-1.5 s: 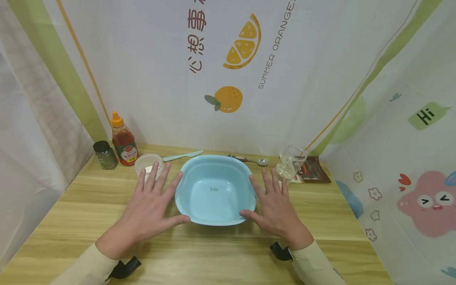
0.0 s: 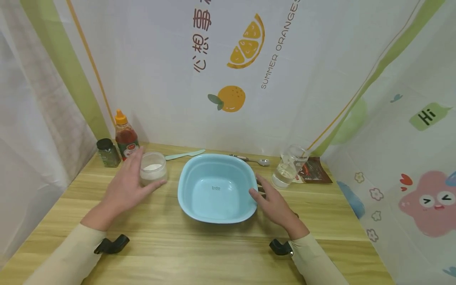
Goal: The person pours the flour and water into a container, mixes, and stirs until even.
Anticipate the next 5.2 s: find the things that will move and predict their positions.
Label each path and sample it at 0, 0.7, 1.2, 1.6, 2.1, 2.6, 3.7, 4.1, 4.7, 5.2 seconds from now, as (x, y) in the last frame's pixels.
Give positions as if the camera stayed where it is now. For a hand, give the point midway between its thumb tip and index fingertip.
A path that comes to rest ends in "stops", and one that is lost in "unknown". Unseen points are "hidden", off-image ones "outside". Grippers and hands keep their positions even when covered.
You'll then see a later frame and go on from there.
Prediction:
clear plastic flour jar: (153, 169) (153, 169) (154, 169) (154, 169) (153, 169) (154, 169) (154, 168) (155, 168) (158, 162) (164, 157)
left hand: (152, 163) (146, 162) (148, 163) (150, 164) (149, 165) (151, 165) (151, 166) (152, 165) (157, 160) (162, 158)

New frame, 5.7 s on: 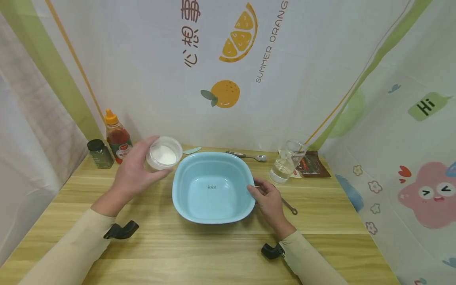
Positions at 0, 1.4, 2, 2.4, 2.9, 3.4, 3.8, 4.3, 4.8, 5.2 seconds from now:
clear plastic flour jar: (164, 154) (182, 155) (188, 157) (191, 159) (193, 161) (195, 162) (196, 163) (197, 161) stops
left hand: (163, 155) (179, 156) (185, 158) (188, 159) (193, 162) (195, 164) (196, 164) (200, 164) stops

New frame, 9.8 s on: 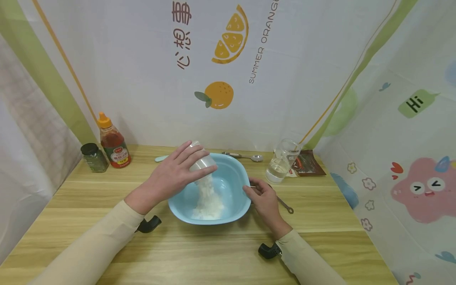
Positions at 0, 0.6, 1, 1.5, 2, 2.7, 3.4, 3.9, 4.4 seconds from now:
clear plastic flour jar: (201, 161) (197, 164) (197, 165) (194, 161) (185, 155) (167, 151) (147, 157) (142, 166) (141, 170)
left hand: (203, 169) (200, 166) (197, 166) (192, 163) (184, 156) (164, 145) (143, 149) (139, 159) (139, 164)

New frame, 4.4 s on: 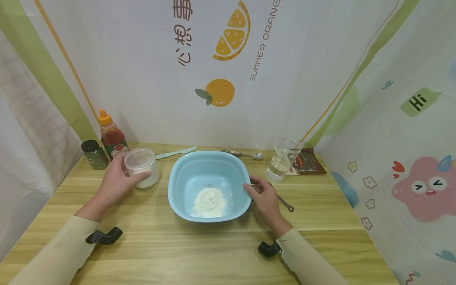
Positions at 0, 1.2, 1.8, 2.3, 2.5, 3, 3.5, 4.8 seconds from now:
left hand: (140, 162) (138, 163) (135, 153) (153, 162) (160, 167) (173, 177) stops
right hand: (245, 181) (245, 182) (246, 182) (245, 182) (245, 182) (245, 182) (251, 178) (290, 164)

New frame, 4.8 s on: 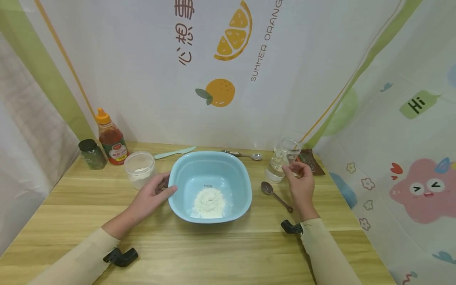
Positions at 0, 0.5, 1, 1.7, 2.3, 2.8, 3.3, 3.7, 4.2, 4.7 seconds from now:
clear drinking glass: (283, 160) (283, 160) (282, 160) (283, 160) (280, 158) (269, 157) (256, 161) (250, 162) (248, 164) (247, 166)
right hand: (290, 165) (287, 161) (284, 159) (282, 160) (279, 157) (267, 159) (258, 161) (255, 163) stops

